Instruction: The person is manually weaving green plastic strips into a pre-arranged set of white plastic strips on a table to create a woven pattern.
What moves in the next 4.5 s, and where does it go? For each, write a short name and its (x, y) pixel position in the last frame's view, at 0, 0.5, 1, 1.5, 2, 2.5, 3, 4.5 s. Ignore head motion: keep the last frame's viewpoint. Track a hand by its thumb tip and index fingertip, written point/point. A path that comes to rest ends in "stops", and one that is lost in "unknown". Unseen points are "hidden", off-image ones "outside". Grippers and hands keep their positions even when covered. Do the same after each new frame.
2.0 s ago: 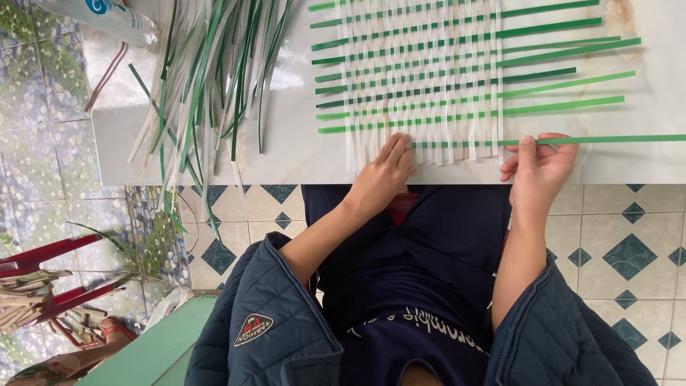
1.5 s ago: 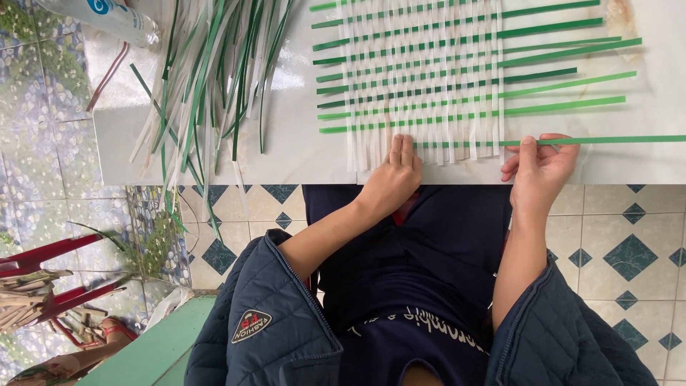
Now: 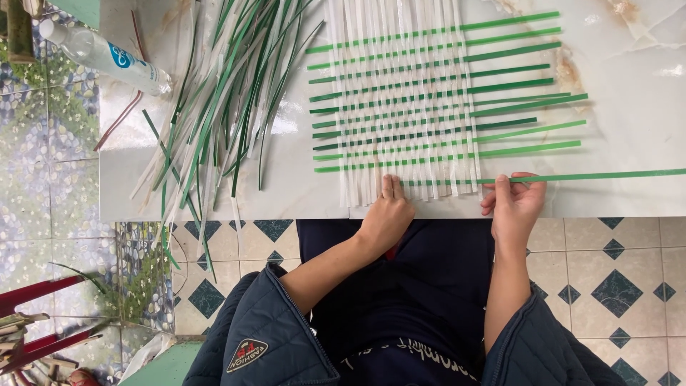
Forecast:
long green plastic strip: (555, 178) (554, 177) (553, 177) (553, 177) (549, 183) (545, 156) (544, 120) (557, 143)
green and white woven mat: (403, 105) (403, 105) (403, 105) (403, 105) (406, 104) (406, 85) (409, 63) (419, 61)
left hand: (394, 205)/(397, 195) (393, 203)/(399, 193) (396, 201)/(399, 192) (401, 205)/(398, 191) (408, 212)/(403, 182) (400, 180)/(399, 159) (402, 145)/(402, 143) (405, 149)/(406, 138)
right hand: (504, 177)/(517, 175) (503, 176)/(516, 174) (505, 176)/(518, 173) (503, 176)/(516, 173) (502, 178)/(513, 180) (502, 151)/(514, 153) (509, 120)/(520, 121) (512, 136)/(516, 141)

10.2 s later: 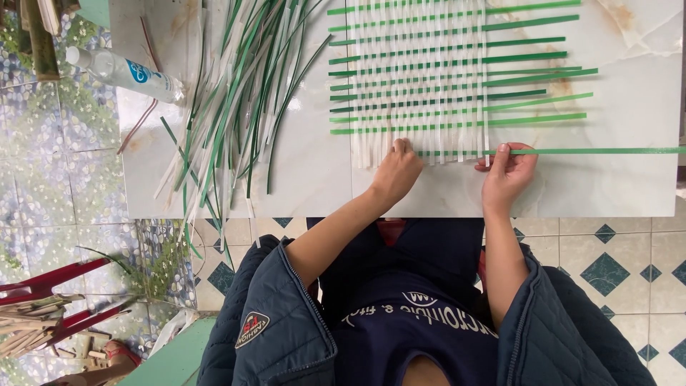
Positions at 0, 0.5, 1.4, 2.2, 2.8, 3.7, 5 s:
left hand: (406, 162)/(406, 158) (406, 164)/(407, 159) (403, 164)/(405, 160) (409, 160)/(414, 159) (404, 154)/(409, 156) (402, 164)/(409, 149) (413, 182)/(409, 157)

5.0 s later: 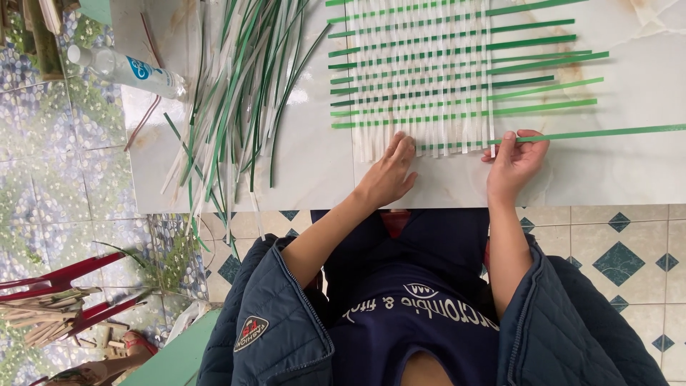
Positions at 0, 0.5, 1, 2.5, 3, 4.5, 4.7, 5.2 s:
left hand: (416, 174)/(411, 149) (408, 174)/(411, 155) (403, 168)/(413, 154) (410, 159)/(410, 150) (408, 157)/(410, 151) (410, 155)/(412, 141) (411, 150)/(413, 146) (410, 146)/(410, 141)
right hand: (513, 134)/(522, 133) (515, 134)/(522, 134) (511, 133)/(519, 136) (529, 134)/(517, 149) (415, 157)/(416, 146) (414, 154)/(421, 147) (423, 153)/(429, 143) (536, 145)/(522, 148)

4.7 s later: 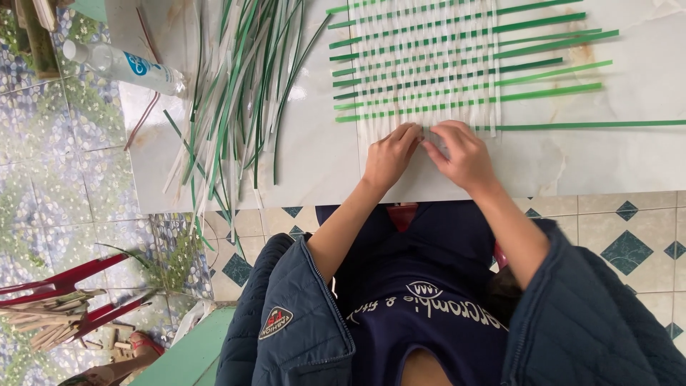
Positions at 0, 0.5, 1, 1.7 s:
left hand: (416, 139)/(417, 134) (414, 135)/(415, 129) (413, 139)/(418, 128) (410, 143)/(415, 120)
right hand: (429, 141)/(435, 131) (545, 129)/(529, 133) (537, 117)/(536, 128) (534, 116)/(531, 127)

